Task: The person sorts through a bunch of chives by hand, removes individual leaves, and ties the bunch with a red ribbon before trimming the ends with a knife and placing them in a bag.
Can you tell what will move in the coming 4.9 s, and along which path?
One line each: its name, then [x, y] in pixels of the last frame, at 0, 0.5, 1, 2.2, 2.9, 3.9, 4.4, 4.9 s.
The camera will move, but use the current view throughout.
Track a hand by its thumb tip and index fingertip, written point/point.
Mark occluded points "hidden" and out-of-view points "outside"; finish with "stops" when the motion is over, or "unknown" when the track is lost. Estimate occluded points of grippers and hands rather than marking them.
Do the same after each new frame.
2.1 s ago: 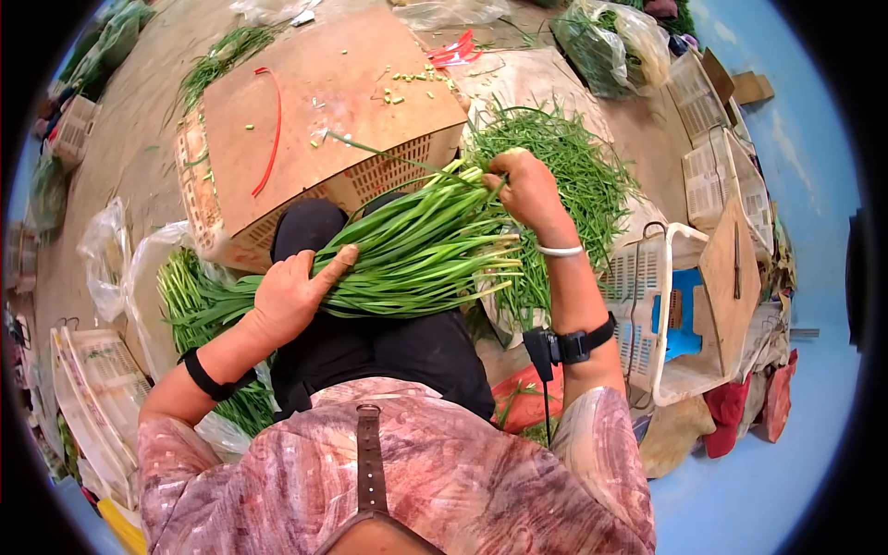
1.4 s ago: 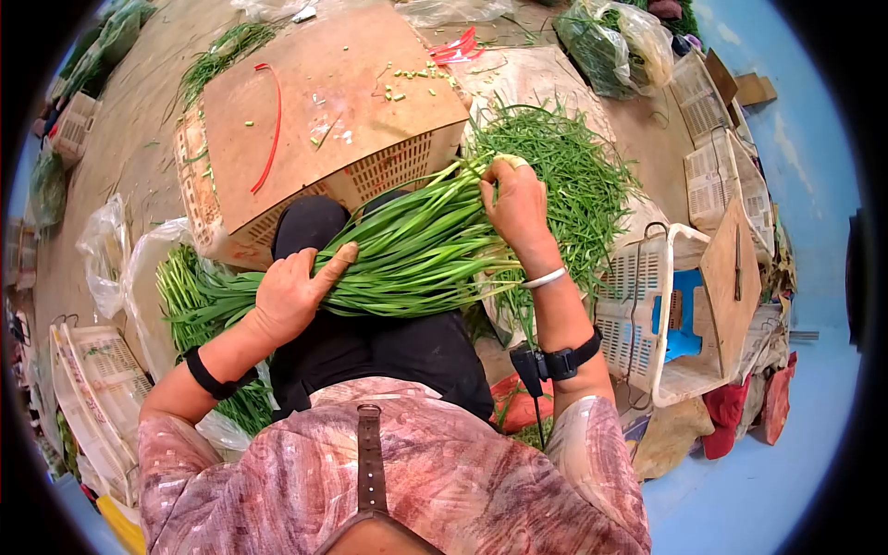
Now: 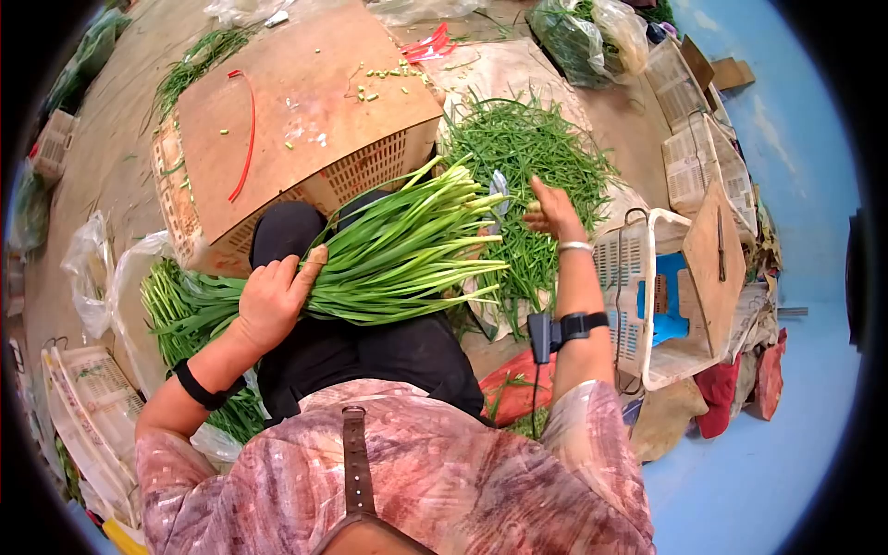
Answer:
bunch of green chives: [364, 264] [359, 249] [343, 228] [357, 267] [365, 234] [369, 267] [365, 268] [368, 274]
single chive stalk: hidden [563, 176] [420, 297] [417, 275] [430, 255] hidden hidden hidden
left hand: [296, 280]/[320, 243] [284, 281]/[303, 226] [293, 278]/[308, 227] [337, 329]/[322, 256] [311, 296]/[312, 235] [304, 286]/[332, 246] [300, 287]/[326, 247] [302, 291]/[340, 262]
right hand: [532, 172]/[531, 183] [637, 156]/[629, 152] [536, 186]/[523, 172] [475, 231]/[470, 210] [462, 238]/[458, 233] [480, 162]/[479, 148] [519, 197]/[510, 189] [561, 187]/[576, 174]

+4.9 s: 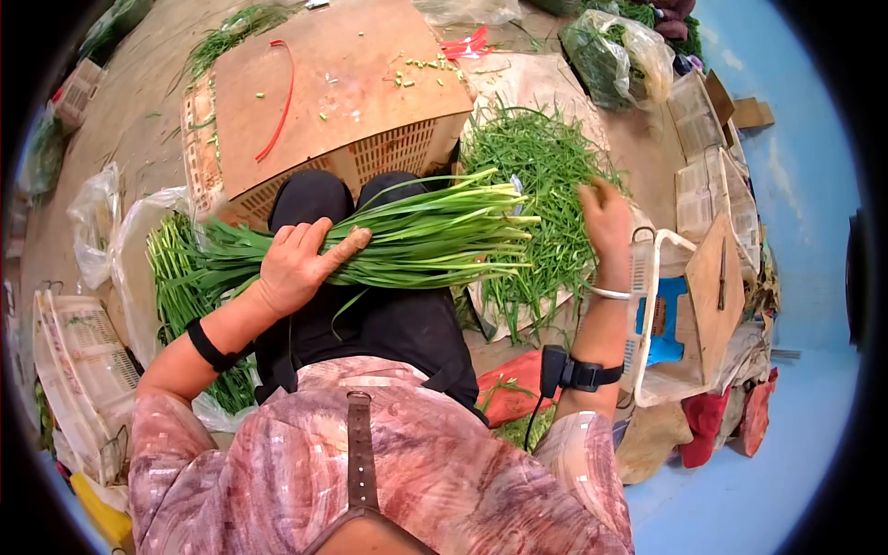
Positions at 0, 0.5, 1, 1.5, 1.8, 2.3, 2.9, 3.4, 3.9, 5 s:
bunch of green chives: [388, 243] [375, 210] [369, 224] [376, 236] [365, 233] [364, 246] [309, 183] [449, 147] [517, 170] [360, 90]
left hand: [319, 252]/[363, 226] [311, 222]/[339, 184] [318, 222]/[322, 180] [330, 230]/[342, 195] [323, 223]/[329, 186] [314, 226]/[331, 197] [307, 191]/[320, 171] [467, 92]/[523, 96] [389, 190]/[420, 142] [326, 113]/[381, 105]
right hand: [579, 190]/[593, 181] [504, 296]/[502, 284] [478, 253]/[476, 228] [548, 239]/[551, 217] [478, 274]/[473, 261] [550, 284]/[548, 278] [331, 232]/[359, 124] [425, 121]/[434, 71] [572, 114]/[537, 86] [401, 58]/[414, 61]

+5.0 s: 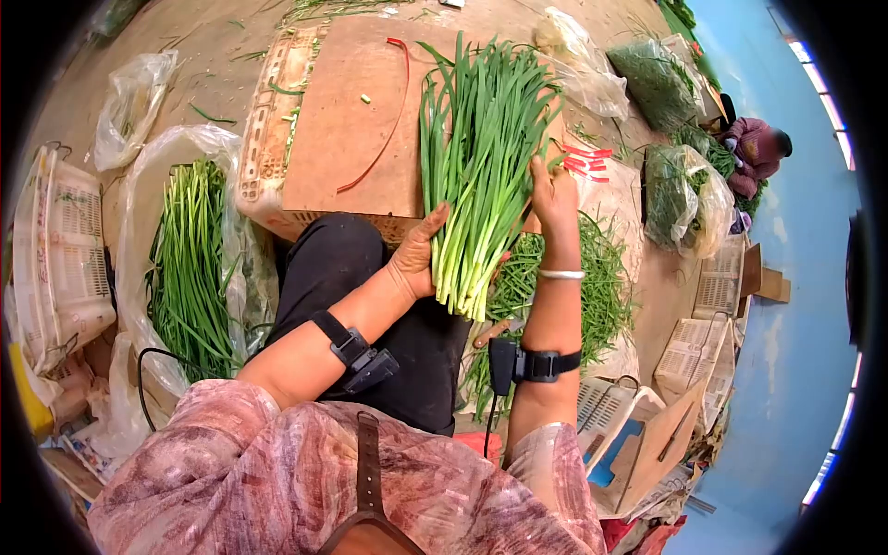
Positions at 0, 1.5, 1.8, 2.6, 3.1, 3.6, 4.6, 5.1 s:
bunch of green chives: [480, 173] [480, 167] [498, 177] [474, 176] [472, 168] [473, 175] [487, 179] [643, 138]
left hand: [443, 198]/[496, 210] [469, 225]/[487, 226] [504, 255]/[502, 224] [444, 196]/[483, 211] [447, 206]/[475, 216] [439, 201]/[473, 214] [493, 260]/[496, 235] [536, 229]/[550, 190]
right hand: [534, 159]/[539, 162] [588, 282]/[585, 285] [535, 230]/[503, 236] [525, 211]/[536, 210] [474, 181]/[477, 191] [536, 188]/[536, 190] [492, 214]/[481, 210] [582, 169]/[594, 125]

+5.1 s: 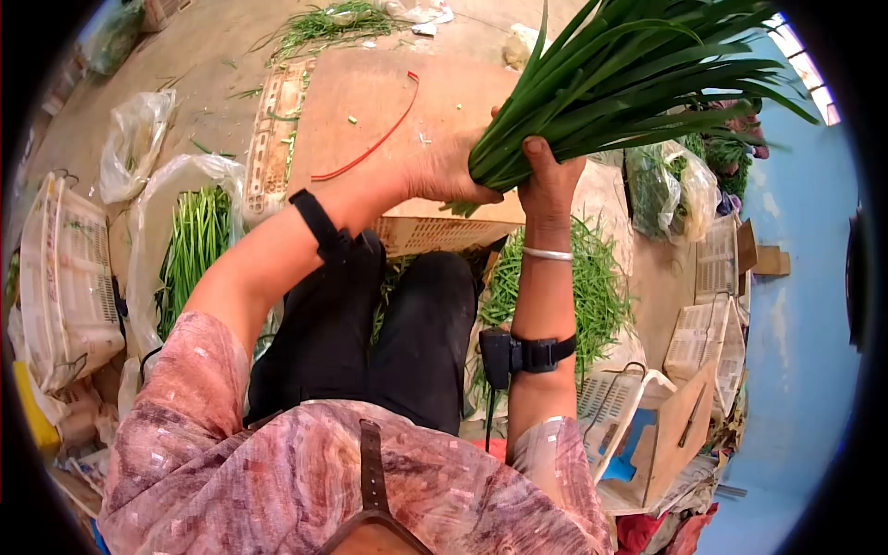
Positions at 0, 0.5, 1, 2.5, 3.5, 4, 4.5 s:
bunch of green chives: [576, 104] [592, 98] [518, 332] [477, 234] [422, 136] [418, 133] [416, 128]
red ribbon: [388, 133] [388, 133] [388, 133] [388, 133] [408, 108] [408, 102] [391, 159]
left hand: [501, 198]/[509, 166] [493, 187]/[507, 147] [430, 321]/[443, 299] [409, 137]/[423, 91] [407, 207]/[381, 170] [398, 199]/[374, 180] [340, 113]/[339, 106]
right hand: [524, 136]/[536, 104] [520, 133]/[533, 119] [616, 357]/[609, 341] [466, 257]/[482, 217] [422, 133]/[415, 111] [419, 138]/[410, 106] [420, 140]/[407, 95]

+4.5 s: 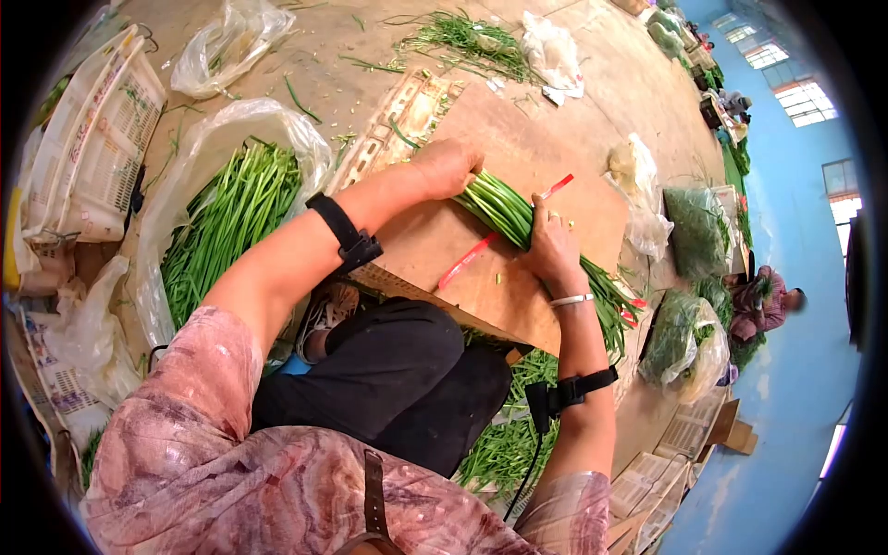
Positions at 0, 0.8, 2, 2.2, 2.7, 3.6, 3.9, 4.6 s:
bunch of green chives: [527, 226] [527, 231] [540, 229] [536, 222] [539, 223] [548, 247] stops
left hand: [470, 174]/[473, 166] [457, 174]/[455, 169] [269, 160]/[223, 141] [269, 182]/[227, 168] [276, 198]/[244, 161] [230, 183]/[239, 170] [243, 199]/[245, 179] [265, 208]/[254, 170]
right hand: [525, 242]/[539, 192] [516, 254]/[540, 180] [494, 250]/[535, 184] [464, 251]/[518, 177] [446, 235]/[467, 177] [264, 162]/[298, 155] [266, 159]/[277, 154] [256, 177]/[271, 162]

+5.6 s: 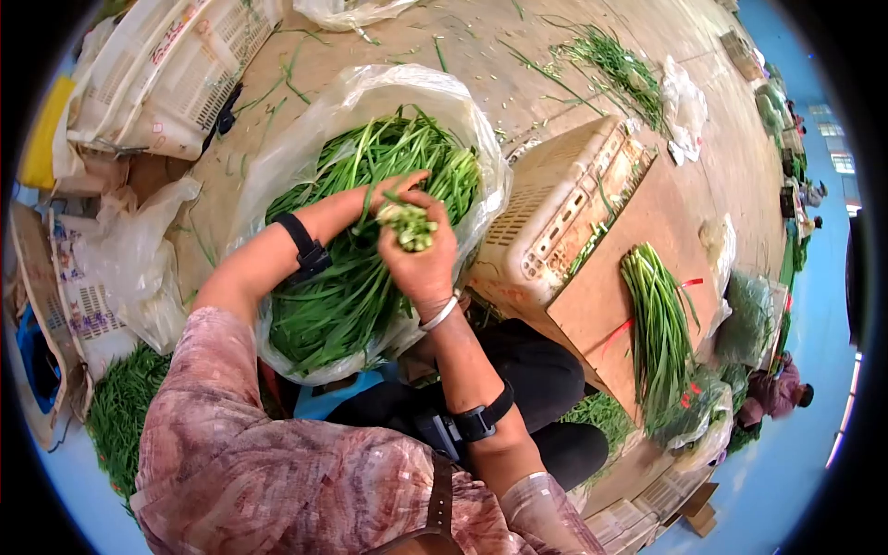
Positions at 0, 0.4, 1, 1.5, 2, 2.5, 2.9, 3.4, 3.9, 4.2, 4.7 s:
bunch of green chives: [375, 271] [340, 390] [564, 465] [572, 488] [562, 479] [578, 507] [560, 476] [576, 475] [574, 464] [577, 467] [582, 466]
left hand: [416, 216]/[433, 177] [411, 228]/[407, 185] [678, 383]/[675, 407] [550, 480]/[555, 510] [523, 526]/[525, 505] [520, 516]/[528, 505] [512, 491]/[515, 484] [522, 500]/[527, 482] [537, 480]/[530, 472] [537, 492]/[537, 472] [535, 492]/[542, 467]
right hand: [384, 230]/[400, 200] [352, 378]/[342, 316] [725, 479]/[761, 379] [682, 448]/[693, 431] [646, 446]/[652, 437] [635, 521]/[640, 510] [627, 505]/[628, 496] [614, 498]/[615, 492] [606, 502]/[612, 504] [625, 457]/[627, 444] [608, 502]/[609, 493]

